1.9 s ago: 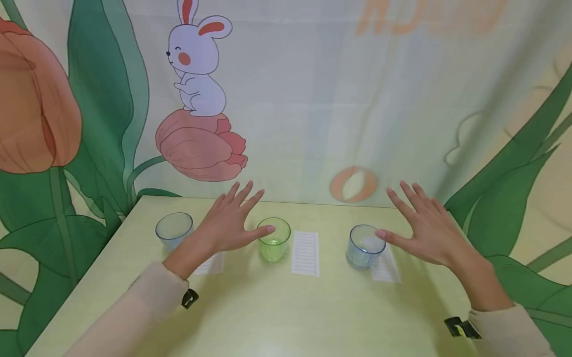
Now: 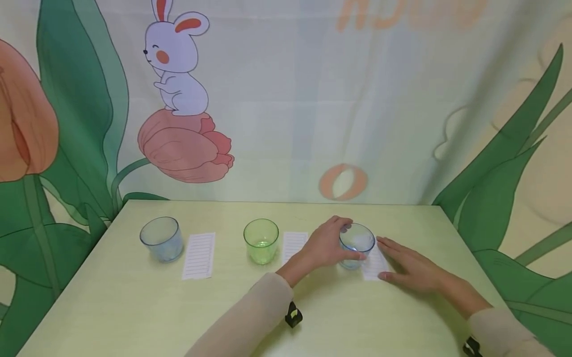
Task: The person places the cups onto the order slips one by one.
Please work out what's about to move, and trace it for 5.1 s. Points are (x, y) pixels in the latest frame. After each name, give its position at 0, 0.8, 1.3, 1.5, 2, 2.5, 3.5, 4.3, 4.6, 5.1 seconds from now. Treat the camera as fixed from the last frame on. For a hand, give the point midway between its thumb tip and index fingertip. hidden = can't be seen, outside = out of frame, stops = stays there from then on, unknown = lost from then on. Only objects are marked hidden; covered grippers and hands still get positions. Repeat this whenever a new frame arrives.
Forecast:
blue glass cup: (356, 246) (377, 243) stops
green glass cup: (261, 241) (261, 241) (261, 241) (261, 241) (261, 241) (261, 241) (270, 238) (296, 239) stops
left hand: (353, 233) (373, 232) (370, 235) (361, 240) (301, 226) (262, 227) (275, 225) (298, 228) (292, 234) (230, 219)
right hand: (371, 251) (371, 250) (374, 248) (382, 238) (354, 229) (305, 239) (303, 247) (301, 247) (304, 246) (299, 227)

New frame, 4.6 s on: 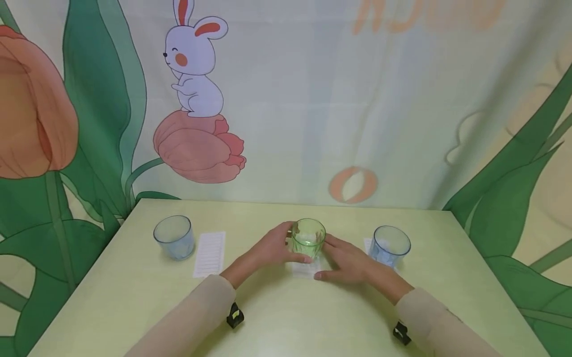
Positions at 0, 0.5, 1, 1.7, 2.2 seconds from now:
blue glass cup: (174, 238) (174, 238) (174, 238) (173, 235) (188, 232)
left hand: (302, 236) (242, 219) (194, 220) (186, 220) (200, 217)
right hand: (313, 248) (310, 229) (235, 244) (225, 247) (224, 247)

